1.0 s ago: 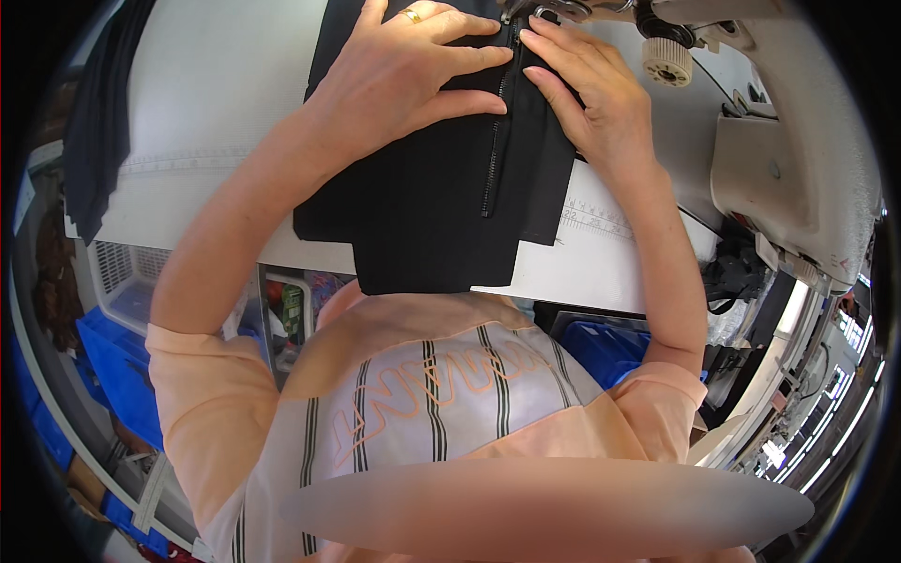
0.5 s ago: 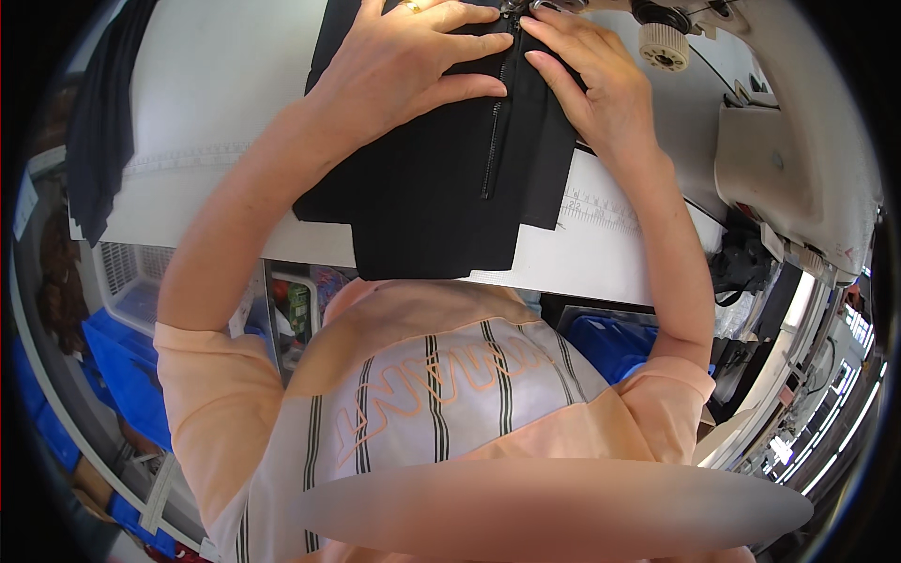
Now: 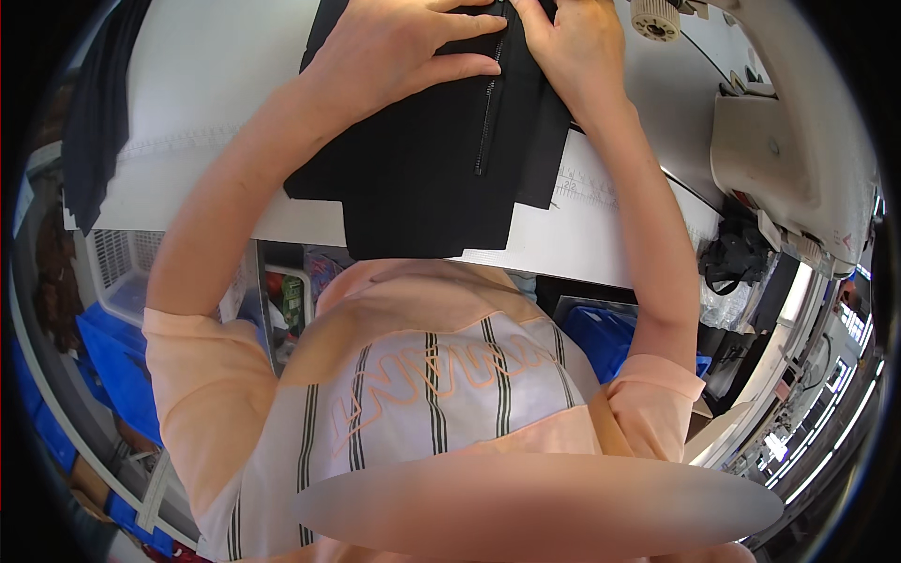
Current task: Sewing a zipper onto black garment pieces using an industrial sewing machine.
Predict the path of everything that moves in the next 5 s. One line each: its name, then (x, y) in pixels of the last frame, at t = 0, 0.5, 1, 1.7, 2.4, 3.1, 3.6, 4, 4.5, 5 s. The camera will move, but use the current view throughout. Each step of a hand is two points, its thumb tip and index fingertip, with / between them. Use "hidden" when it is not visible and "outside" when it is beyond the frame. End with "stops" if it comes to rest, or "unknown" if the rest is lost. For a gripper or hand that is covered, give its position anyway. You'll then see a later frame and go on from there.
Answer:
black garment piece with zipper: (439, 107) (439, 108) (436, 107) (438, 102) (428, 86) (433, 74) (458, 74) (432, 87) stops
left hand: (482, 69)/(494, 22) (480, 72)/(491, 23) (482, 69)/(492, 20) (481, 65)/(493, 17) (449, 194)/(469, 142) (455, 99)/(437, 88) (464, 118)/(461, 91) (422, 204)/(469, 165) (427, 206)/(453, 180) (431, 202)/(451, 180)
right hand: outside (543, 33)/(531, 2) (544, 45)/outside (553, 49)/(537, 4) (514, 210)/(523, 193) (492, 171)/(488, 162) (490, 182)/(482, 167) (478, 227)/(478, 208) (469, 241)/(477, 223) (470, 242)/(473, 217)

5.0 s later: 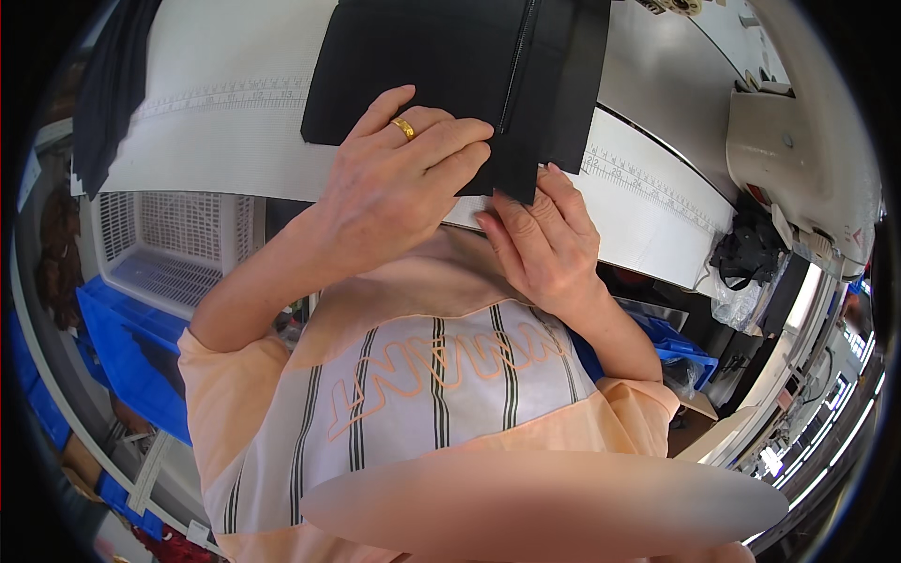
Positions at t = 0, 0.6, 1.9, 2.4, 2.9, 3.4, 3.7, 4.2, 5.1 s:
black garment piece with zipper: (456, 62) (454, 63) (463, 65) (465, 69) (473, 41) (477, 31) (478, 4) outside outside
left hand: (452, 170)/(473, 149) (449, 170)/(471, 152) (469, 97)/(496, 46) (478, 98)/(497, 43) (491, 52)/(507, 7) (489, 25)/outside (499, 49)/(505, 14) (508, 42)/(519, 2) (508, 28)/outside
right hand: (488, 217)/(493, 189) (488, 217)/(494, 187) (515, 177)/(501, 133) (520, 174)/(503, 130) (529, 135)/(514, 87) (532, 100)/(520, 50) (537, 77)/(525, 28) (561, 49)/(560, 20) (543, 42)/(540, 4)

